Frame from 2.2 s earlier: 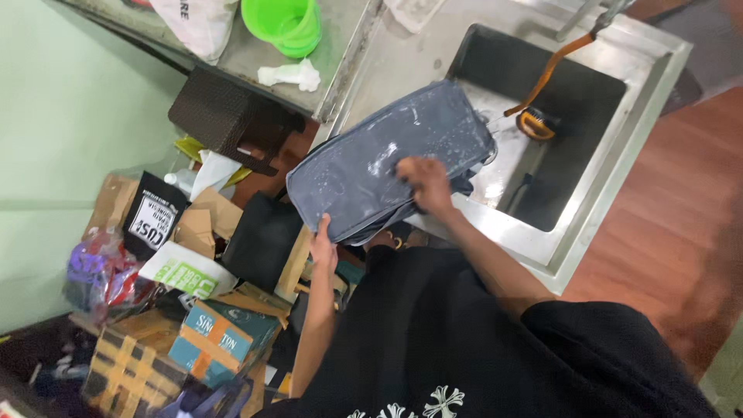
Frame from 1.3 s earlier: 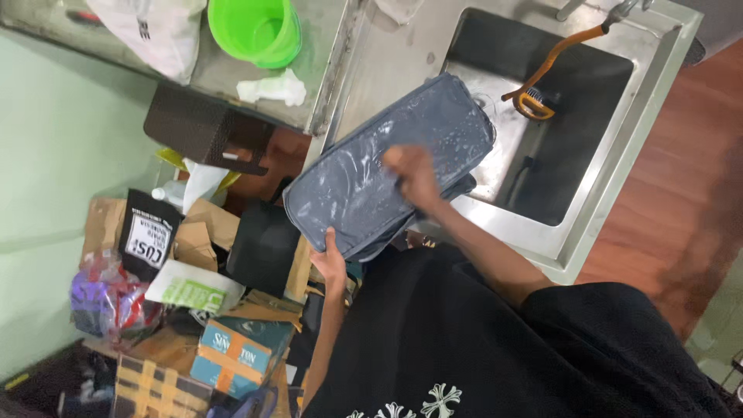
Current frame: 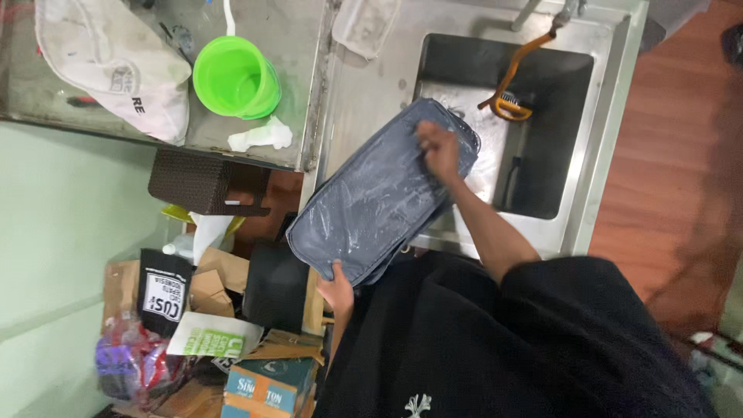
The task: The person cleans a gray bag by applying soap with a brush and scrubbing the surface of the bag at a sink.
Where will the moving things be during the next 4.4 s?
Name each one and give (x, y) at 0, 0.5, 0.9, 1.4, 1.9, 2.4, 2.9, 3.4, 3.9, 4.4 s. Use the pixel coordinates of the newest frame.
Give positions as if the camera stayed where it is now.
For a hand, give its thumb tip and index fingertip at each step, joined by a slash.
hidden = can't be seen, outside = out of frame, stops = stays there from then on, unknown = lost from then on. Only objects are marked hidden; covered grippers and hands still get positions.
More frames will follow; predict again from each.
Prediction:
small wooden scrub brush: (427, 134) (405, 170) (407, 125) (415, 149) (388, 204) (355, 219) (396, 227) (372, 262) (313, 216) (373, 179)
left hand: (340, 253)/(327, 257) (345, 272)/(327, 274) (346, 283)/(324, 289) (352, 281)/(344, 288) (323, 264)/(316, 265) (329, 254)/(324, 249) (320, 249)/(318, 253) (320, 247)/(333, 249) (316, 256)/(329, 247) (339, 241)/(330, 242)
right hand: (417, 145)/(409, 143) (402, 173)/(397, 170) (412, 117)/(413, 104) (416, 150)/(411, 143) (403, 214)/(390, 205) (344, 245)/(327, 239) (404, 270)/(389, 260) (391, 276)/(371, 268) (321, 230)/(302, 232) (371, 201)/(366, 197)

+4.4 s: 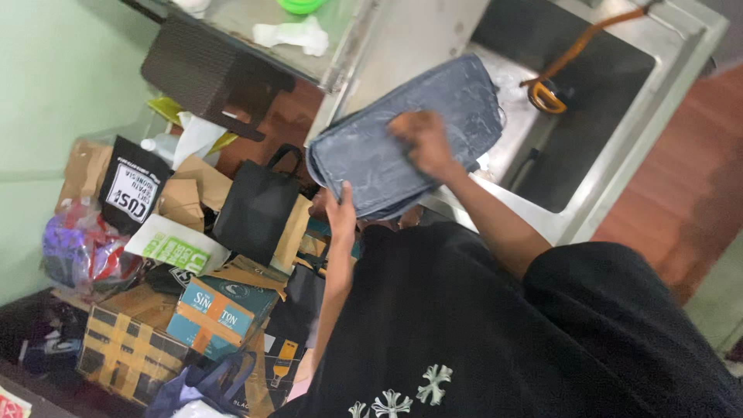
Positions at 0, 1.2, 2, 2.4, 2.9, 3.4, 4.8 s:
gray fabric bag: (404, 137) (414, 143) (426, 157) (476, 185) (516, 203) (718, 142) (513, 151)
small wooden scrub brush: (403, 125) (403, 190) (445, 216) (483, 265) (649, 228) outside (671, 146)
left hand: (346, 180)/(334, 181) (351, 191)/(336, 186) (385, 166)/(374, 153) (472, 166)/(443, 154) (457, 187)/(468, 180) (437, 106)/(464, 132) (373, 106)/(376, 119)
right hand: (394, 147)/(389, 142) (423, 205)/(406, 197) (461, 204)/(450, 200) (514, 255)/(503, 242) (589, 218)/(659, 197) outside (646, 156)/(684, 129)

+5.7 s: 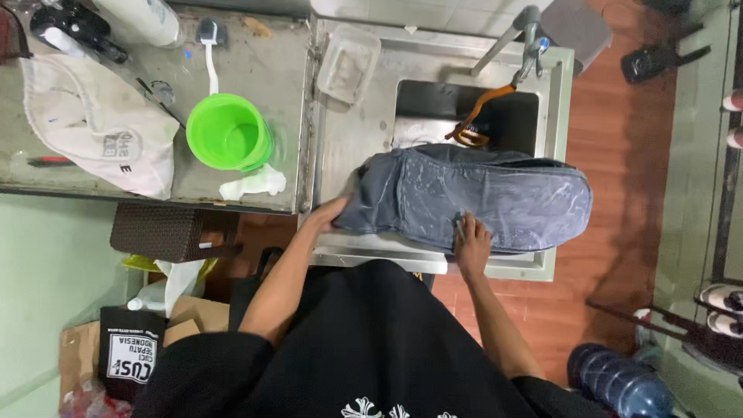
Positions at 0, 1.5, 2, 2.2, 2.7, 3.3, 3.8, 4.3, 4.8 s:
gray fabric bag: (462, 201) (453, 199) (443, 202) (445, 202) (450, 206) (457, 201) (460, 201) (448, 207) (444, 199)
small wooden scrub brush: (461, 228) (454, 236) (432, 210) (383, 188) (398, 213) (397, 209) (396, 206) (429, 166) (438, 147)
left hand: (359, 198)/(360, 204) (351, 143)/(342, 133) (377, 237)/(382, 214) (375, 243)/(378, 222) (341, 153)/(335, 149) (362, 212)/(353, 186) (391, 209)/(380, 181) (383, 213)/(368, 185) (380, 212)/(366, 187)
right hand: (457, 233)/(466, 214) (449, 242)/(462, 223) (428, 220)/(437, 199) (380, 195)/(389, 171) (390, 215)/(405, 191) (388, 211)/(402, 188) (405, 200)/(405, 190) (438, 151)/(432, 154) (442, 145)/(436, 147)

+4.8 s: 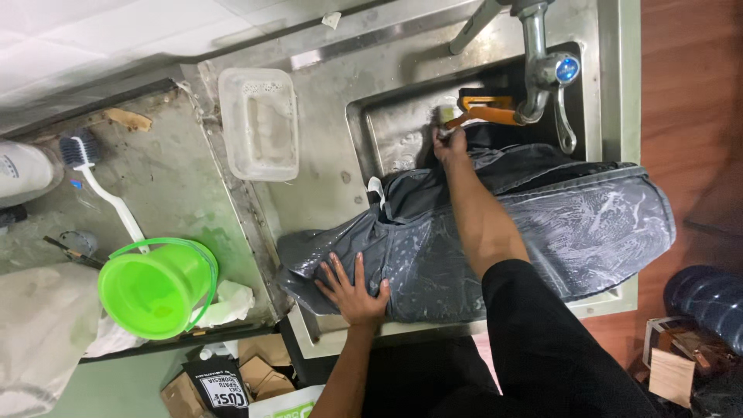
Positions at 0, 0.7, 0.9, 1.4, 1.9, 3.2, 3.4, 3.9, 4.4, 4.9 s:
gray fabric bag: (464, 238) (468, 236) (473, 242) (463, 248) (459, 260) (464, 253) (470, 253) (473, 246) stops
small wooden scrub brush: (447, 120) (443, 134) (445, 138) (435, 256) (386, 223) (367, 244) (361, 283) (358, 277) (366, 248) (371, 242)
left hand: (387, 279)/(359, 253) (386, 279)/(361, 254) (385, 277)/(362, 252) (380, 272)/(359, 249) (355, 304)/(346, 272) (360, 289)/(357, 254) (351, 294)/(341, 246) (352, 310)/(337, 246) (357, 309)/(337, 241) (358, 314)/(338, 245)
right hand: (451, 117)/(444, 119) (449, 131)/(435, 133) (447, 140)/(434, 140) (422, 269)/(478, 196) (376, 231)/(406, 197) (353, 251)/(366, 223) (355, 283)/(354, 262) (359, 274)/(352, 257) (364, 252)/(367, 235) (366, 247)/(369, 232)

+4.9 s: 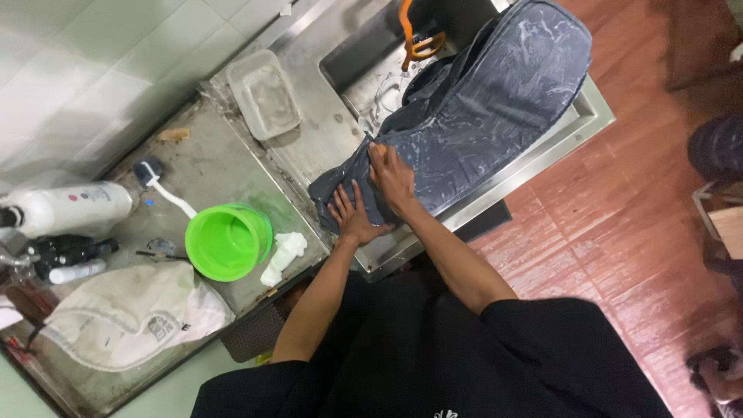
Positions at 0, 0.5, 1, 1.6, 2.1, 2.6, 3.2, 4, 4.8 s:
small wooden scrub brush: (377, 158) (370, 172) (366, 181) (365, 148) (370, 168) (371, 194) (368, 216) (356, 176) (386, 206)
left hand: (393, 230)/(355, 179) (393, 230)/(355, 182) (391, 228)/(355, 182) (398, 225)/(355, 179) (398, 223)/(355, 181) (400, 228)/(352, 193) (385, 230)/(343, 206) (391, 230)/(334, 214) (395, 231)/(355, 200)
right hand: (375, 166)/(372, 148) (369, 179)/(366, 167) (369, 191)/(359, 176) (365, 157)/(356, 144) (374, 178)/(365, 163) (372, 201)/(363, 190) (362, 218)/(346, 205) (363, 193)/(351, 180) (387, 209)/(378, 203)

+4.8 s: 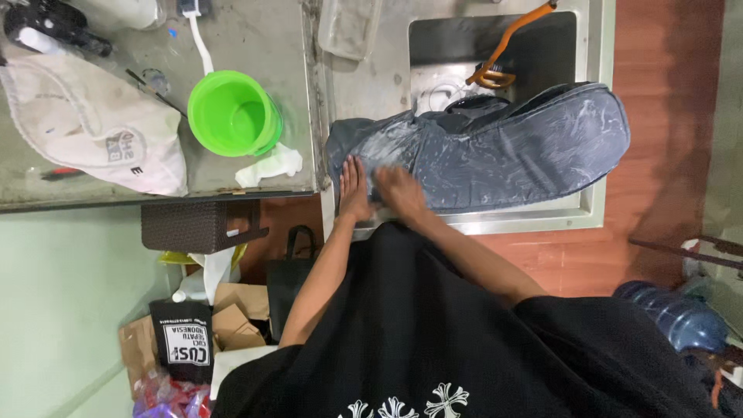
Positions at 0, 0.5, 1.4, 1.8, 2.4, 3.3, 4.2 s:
small wooden scrub brush: (383, 179) (389, 159) (359, 125) (356, 115) (389, 104) (366, 135) (342, 124)
left hand: (374, 207)/(359, 157) (378, 207)/(358, 158) (372, 196)/(373, 181) (376, 191)/(365, 169) (376, 196)/(361, 173) (376, 197)/(362, 187) (374, 196)/(361, 176)
right hand: (383, 182)/(379, 171) (384, 171)/(383, 153) (354, 130)/(355, 123) (354, 133)/(352, 120) (380, 114)/(381, 95) (362, 159)/(359, 149) (340, 138)/(341, 131)

